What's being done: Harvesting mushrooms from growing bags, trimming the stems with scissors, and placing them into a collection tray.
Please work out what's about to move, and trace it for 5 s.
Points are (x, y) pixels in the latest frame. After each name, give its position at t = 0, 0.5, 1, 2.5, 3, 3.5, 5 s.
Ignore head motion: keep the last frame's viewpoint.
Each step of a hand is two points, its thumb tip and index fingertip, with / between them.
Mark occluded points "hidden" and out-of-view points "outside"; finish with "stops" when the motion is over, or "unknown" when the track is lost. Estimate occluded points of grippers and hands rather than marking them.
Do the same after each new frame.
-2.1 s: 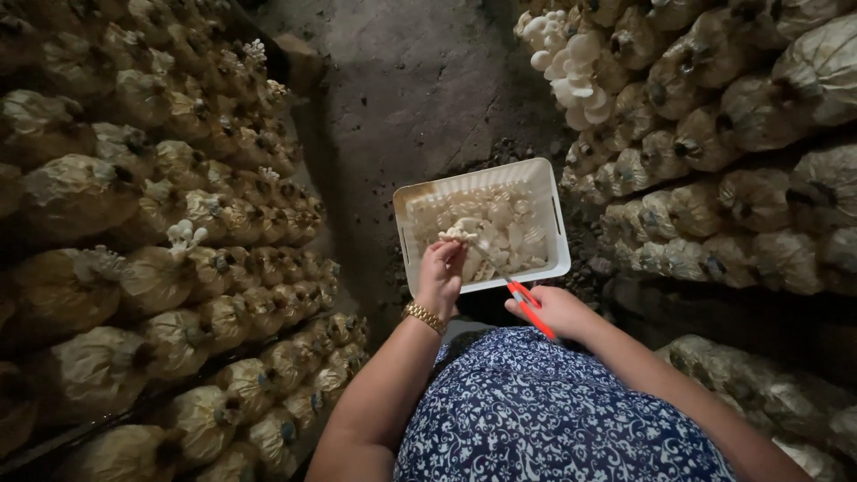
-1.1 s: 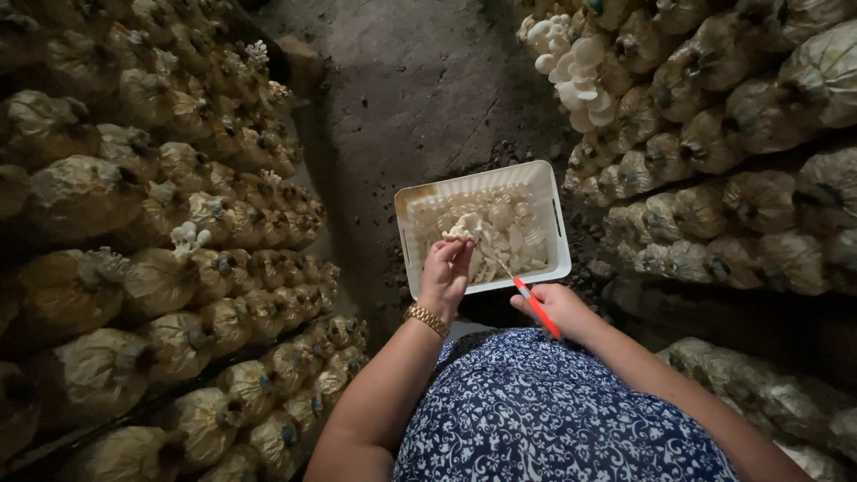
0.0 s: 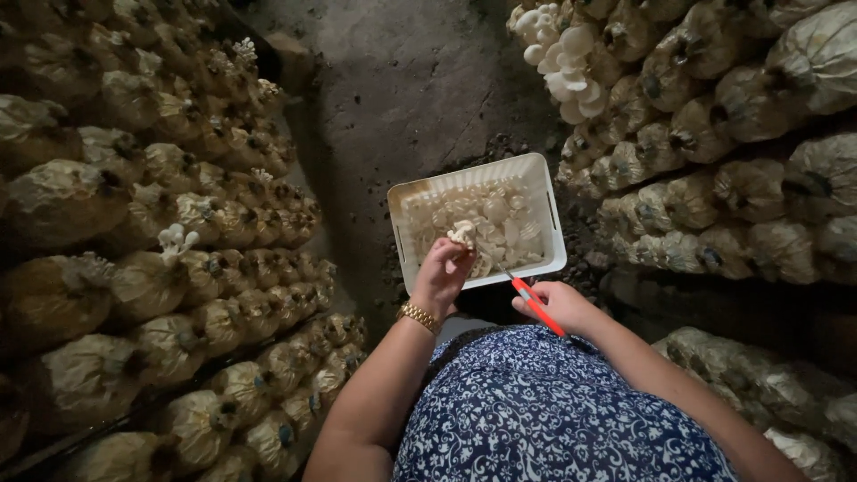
orange-handled scissors: (525, 295) (525, 295) (580, 320) hidden hidden (603, 380) (524, 286)
small white oyster mushroom cluster: (462, 236) (470, 245) (476, 296) hidden hidden hidden hidden
large white oyster mushroom cluster: (574, 75) (574, 75) (574, 75) (565, 55) (551, 74) (544, 75) (459, 219)
left hand: (465, 247)/(451, 249) (474, 254)/(459, 254) (479, 306)/(476, 303) (577, 89)/(578, 71) (572, 97)/(576, 81) (553, 91)/(558, 87) (469, 244)/(458, 232)
right hand: (513, 306)/(533, 314) (512, 304)/(530, 314) (562, 325)/(578, 346) unknown

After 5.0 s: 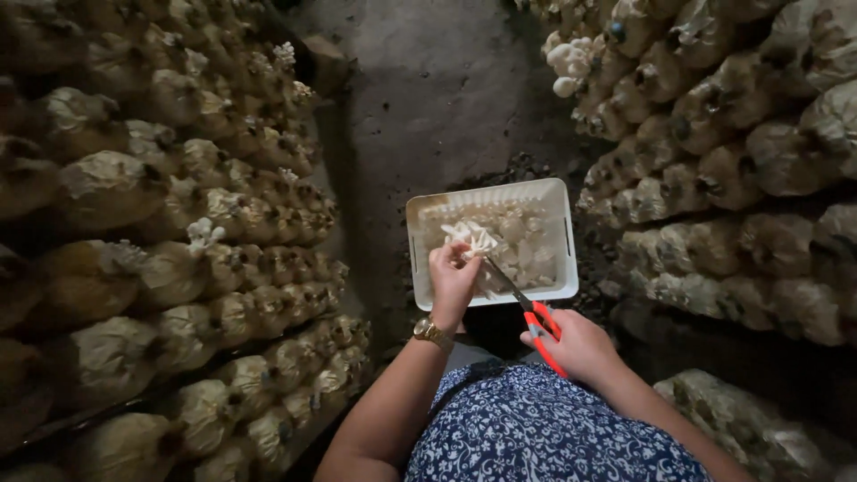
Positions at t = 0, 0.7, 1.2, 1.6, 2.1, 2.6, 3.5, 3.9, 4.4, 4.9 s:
large white oyster mushroom cluster: (470, 240) (464, 249) (467, 244) (466, 244) (459, 250) (467, 246) (471, 266) (452, 254) stops
left hand: (479, 262)/(469, 249) (467, 262)/(458, 256) (466, 270)/(462, 259) (467, 271)/(459, 261) (464, 268)/(455, 261) (467, 276)/(463, 264) (474, 278)/(466, 269) (462, 270)/(450, 265) (466, 270)/(454, 265) (461, 262)/(445, 264)
right hand: (524, 339)/(555, 344) (521, 323)/(539, 339) (509, 324)/(530, 341) (513, 318)/(522, 339) (518, 313)/(527, 341) (513, 308)/(522, 338) (513, 311)/(525, 342) (512, 323)/(526, 347) (509, 324)/(533, 341) (513, 337)/(539, 348)

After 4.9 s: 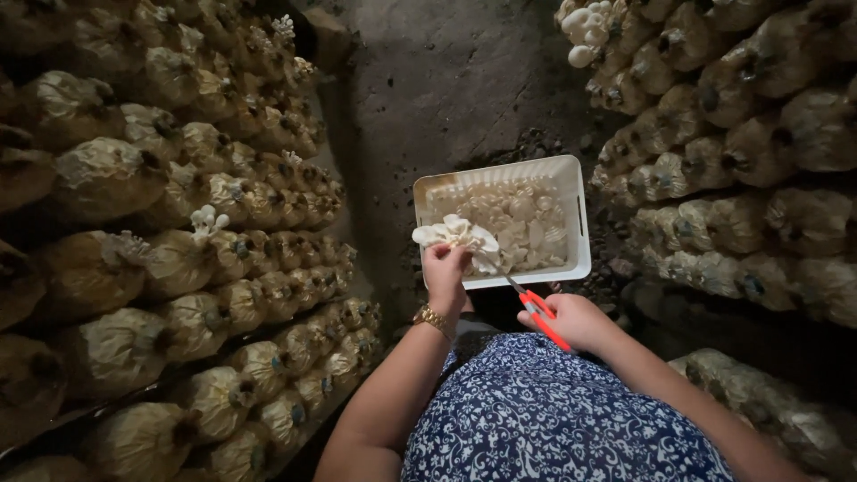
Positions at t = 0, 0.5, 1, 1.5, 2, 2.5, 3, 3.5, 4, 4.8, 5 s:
orange-handled scissors: (528, 303) (526, 299) (528, 299) (536, 297) (531, 295) (530, 296) (537, 298) (537, 300) (540, 299) (543, 290) (545, 304)
large white oyster mushroom cluster: (457, 237) (466, 239) (463, 237) (461, 236) (467, 231) (475, 233) (481, 239) (484, 247) (482, 251) (484, 260) (481, 251)
left hand: (468, 245)/(452, 246) (476, 248)/(459, 248) (476, 251)/(459, 248) (470, 256)/(459, 250) (471, 260)/(457, 250) (477, 261)/(464, 250) (480, 260)/(471, 250) (472, 262)/(472, 246) (466, 258)/(471, 246) (476, 256)/(470, 236) (468, 265)/(466, 238)
right hand: (521, 321)/(547, 332) (519, 315)/(546, 325) (516, 308)/(539, 322) (522, 303)/(545, 322) (523, 302)/(534, 325) (522, 304)/(534, 326) (522, 308)/(547, 324) (526, 311)/(549, 323) (529, 310)/(554, 319) (536, 306)/(562, 320) (528, 318)/(556, 330)

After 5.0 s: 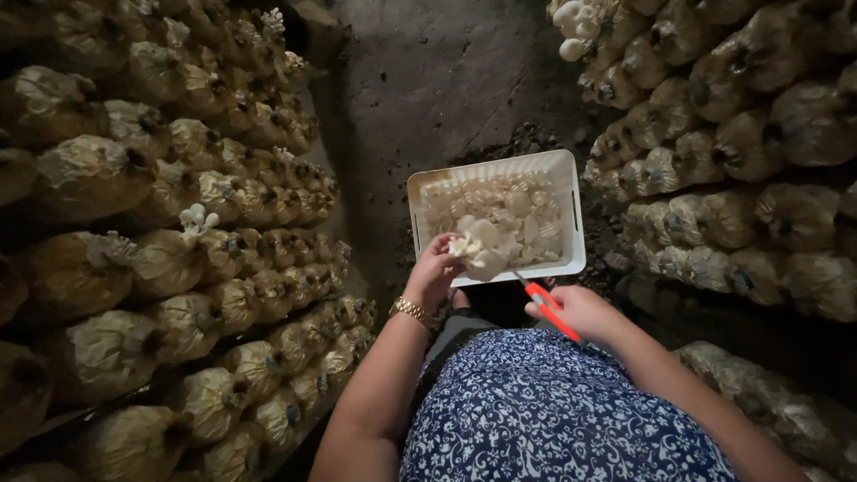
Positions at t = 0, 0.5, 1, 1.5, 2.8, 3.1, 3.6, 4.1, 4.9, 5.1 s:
orange-handled scissors: (540, 300) (530, 299) (529, 298) (529, 296) (527, 297) (523, 292) (525, 299) (523, 290) (528, 296) (532, 291)
large white oyster mushroom cluster: (475, 248) (464, 232) (468, 236) (470, 240) (462, 227) (470, 228) (462, 232) (472, 231) (462, 224) (459, 220)
left hand: (463, 262)/(460, 235) (468, 250)/(450, 236) (473, 253)/(452, 240) (473, 255)/(456, 241) (461, 242)/(441, 235) (471, 242)/(449, 239) (460, 242)/(439, 237) (470, 243)/(452, 239) (466, 241)/(443, 230) (466, 234)/(444, 222)
right hand: (524, 315)/(551, 326) (516, 308)/(542, 325) (518, 310)/(544, 322) (519, 309)/(543, 320) (513, 310)/(543, 319) (512, 308)/(542, 315) (515, 313)/(540, 323) (508, 305)/(541, 313) (512, 304)/(538, 316) (517, 300)/(541, 313)

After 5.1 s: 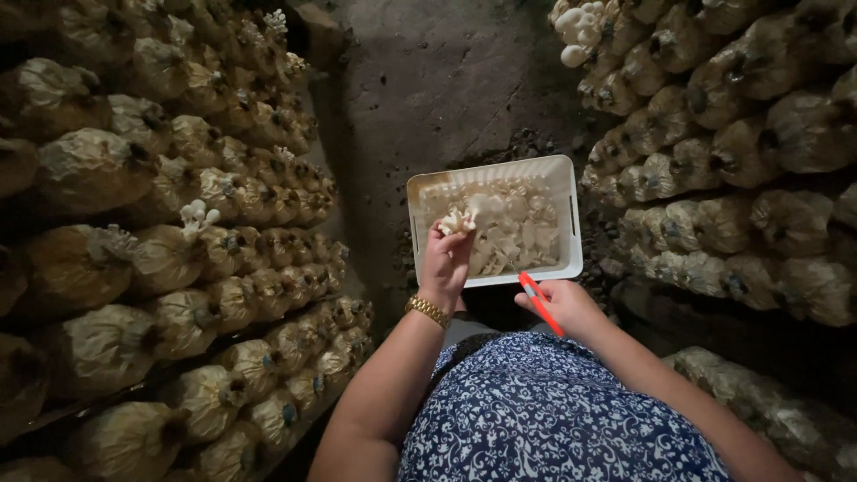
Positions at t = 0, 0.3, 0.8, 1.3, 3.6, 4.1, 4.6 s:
orange-handled scissors: (532, 292) (533, 296) (535, 292) (541, 286) hidden hidden (606, 339)
large white oyster mushroom cluster: (459, 221) (463, 218) (469, 221) (477, 219) hidden hidden hidden
left hand: (466, 235)/(445, 222) (465, 235)/(447, 218) (476, 238)/(458, 220) (485, 231)/(467, 215) outside outside outside

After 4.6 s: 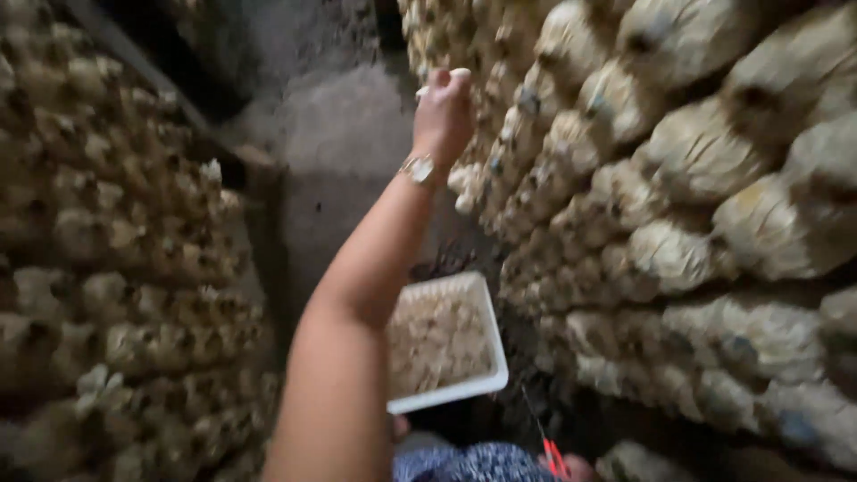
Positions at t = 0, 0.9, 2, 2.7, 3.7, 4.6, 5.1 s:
orange-handled scissors: (548, 446) (468, 416) (466, 410) (456, 411) (457, 410) (463, 412) (462, 404)
white oyster mushroom cluster with a few broad caps: (443, 83) (416, 330) (422, 338) (405, 334) (413, 338) (400, 341) (413, 347)
left hand: (459, 102)/(469, 89) (404, 351)/(397, 341) (410, 358)/(404, 353) (398, 361)/(394, 356) (406, 366)/(402, 364) (393, 357)/(394, 363) (403, 353)/(403, 360)
right hand: (531, 472)/(538, 479) (453, 431)/(470, 433) (453, 419)/(478, 426) (439, 424)/(468, 430) (441, 421)/(469, 431) (448, 421)/(474, 429) (448, 409)/(470, 424)

